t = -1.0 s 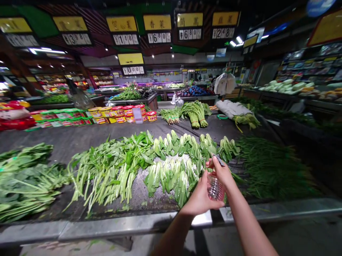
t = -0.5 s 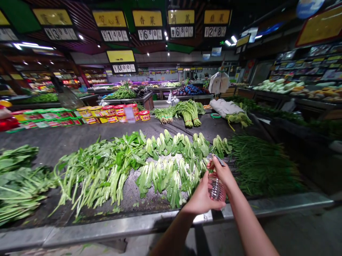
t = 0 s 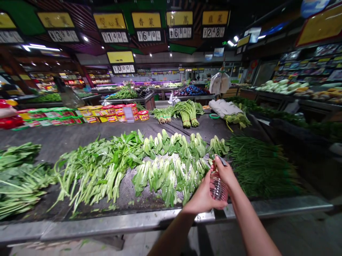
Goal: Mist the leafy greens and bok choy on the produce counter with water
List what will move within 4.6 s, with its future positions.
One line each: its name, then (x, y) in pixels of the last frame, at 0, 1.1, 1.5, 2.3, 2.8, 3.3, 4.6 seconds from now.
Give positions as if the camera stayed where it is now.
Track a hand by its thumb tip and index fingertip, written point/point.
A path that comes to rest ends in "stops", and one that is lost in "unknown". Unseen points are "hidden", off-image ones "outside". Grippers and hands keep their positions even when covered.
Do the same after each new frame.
pink translucent spray bottle: (218, 186) (241, 192) (246, 188) (249, 190) (250, 190) (245, 189) (233, 195)
right hand: (215, 157)/(212, 163) (236, 160)/(231, 165) (241, 156)/(236, 161) (243, 162)/(239, 161) (247, 159)/(241, 164) (241, 158)/(236, 160) (226, 162)/(221, 162)

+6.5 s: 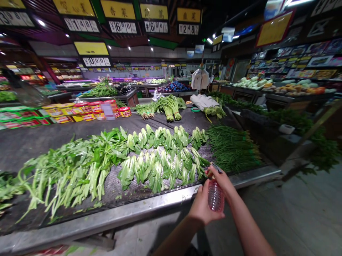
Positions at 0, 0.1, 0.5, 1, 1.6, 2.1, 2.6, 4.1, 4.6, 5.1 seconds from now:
pink translucent spray bottle: (216, 194) (215, 196) (215, 205) (212, 214) (200, 222) (192, 227) (187, 223) (175, 224) (173, 217) (177, 202)
left hand: (226, 221)/(208, 180) (226, 224)/(208, 181) (225, 239)/(209, 188) (221, 252)/(206, 194) outside/(194, 200) outside/(188, 205) outside/(182, 201) outside/(169, 203) (183, 247)/(166, 198) (186, 229)/(170, 186)
right hand: (210, 166)/(208, 169) (209, 169)/(207, 170) (212, 172)/(209, 176) (210, 177)/(208, 182) (199, 183)/(198, 191) (190, 186)/(190, 198) (186, 182)/(184, 186) (170, 184)/(170, 188) (166, 178)/(166, 184) (172, 168)/(171, 174)

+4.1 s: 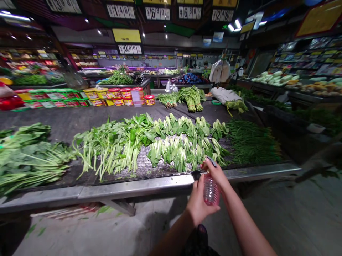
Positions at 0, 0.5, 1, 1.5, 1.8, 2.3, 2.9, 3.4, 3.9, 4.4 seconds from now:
pink translucent spray bottle: (211, 188) (210, 184) (212, 174) (214, 164) (212, 160) (209, 152) (205, 150) (204, 152) (199, 155) (196, 155)
left hand: (221, 211)/(204, 174) (220, 204)/(201, 169) (222, 193)/(205, 161) (223, 181)/(208, 152) (222, 177)/(207, 150) (218, 167)/(202, 142) (215, 164)/(199, 141) (212, 165)/(197, 142) (208, 169)/(192, 146) (205, 168)/(189, 146)
right hand: (206, 159)/(202, 163) (203, 154)/(199, 160) (206, 147)/(203, 153) (210, 139)/(207, 146) (207, 139)/(205, 143) (206, 130)/(202, 136) (201, 128)/(197, 134) (198, 130)/(195, 135) (192, 134)/(190, 137) (188, 133)/(188, 140)

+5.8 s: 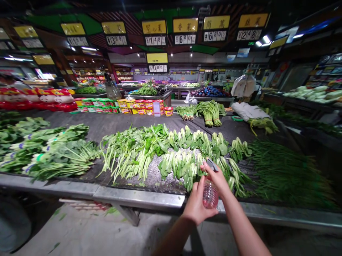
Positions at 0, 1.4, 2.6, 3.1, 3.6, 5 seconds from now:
pink translucent spray bottle: (210, 191) (216, 222) (199, 222) (188, 226) (177, 237) (179, 210)
left hand: (219, 215)/(203, 176) outside/(210, 201) (207, 255)/(191, 201) outside/(181, 206) outside/(173, 213) (186, 236)/(171, 195)
right hand: (205, 163)/(203, 163) (214, 185)/(212, 189) (194, 182)/(192, 189) (184, 187)/(182, 190) (177, 194)/(176, 193) (172, 176)/(172, 183)

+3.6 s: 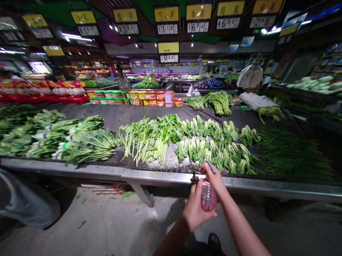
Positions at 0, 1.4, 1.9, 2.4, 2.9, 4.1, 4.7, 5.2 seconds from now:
pink translucent spray bottle: (208, 194) (205, 178) (207, 159) (208, 146) (210, 144) (200, 144) (189, 146) (182, 143)
left hand: (218, 218)/(202, 179) (213, 195)/(196, 167) (215, 173)/(201, 149) (216, 157)/(202, 138) (218, 156)/(205, 135) (207, 155)/(195, 135) (194, 157)/(184, 136) (187, 154)/(178, 135)
right hand: (205, 164)/(202, 165) (197, 152)/(196, 158) (200, 140)/(198, 141) unknown

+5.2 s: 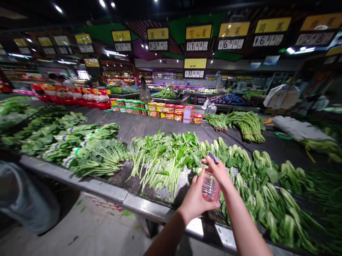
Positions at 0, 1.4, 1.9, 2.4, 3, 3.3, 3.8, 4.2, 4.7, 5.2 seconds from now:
pink translucent spray bottle: (211, 186) (199, 197) (192, 192) (189, 192) (186, 199) (183, 201) (179, 205) (180, 213) (179, 214) (179, 225)
left hand: (220, 209)/(205, 170) (205, 224)/(191, 182) (198, 213)/(184, 178) (195, 214)/(182, 179) (190, 222)/(182, 183) (184, 227)/(180, 186) (176, 234)/(180, 188) (176, 244)/(181, 195) (179, 247)/(179, 196) outside/(176, 203)
right hand: (207, 157)/(205, 159) (196, 167)/(193, 170) (187, 161)/(184, 162) (184, 163)/(182, 165) (186, 167)/(185, 168) (185, 169)/(183, 176) (186, 174)/(186, 177) (188, 179)/(188, 184) (182, 183)/(186, 177) (183, 189)/(184, 183)

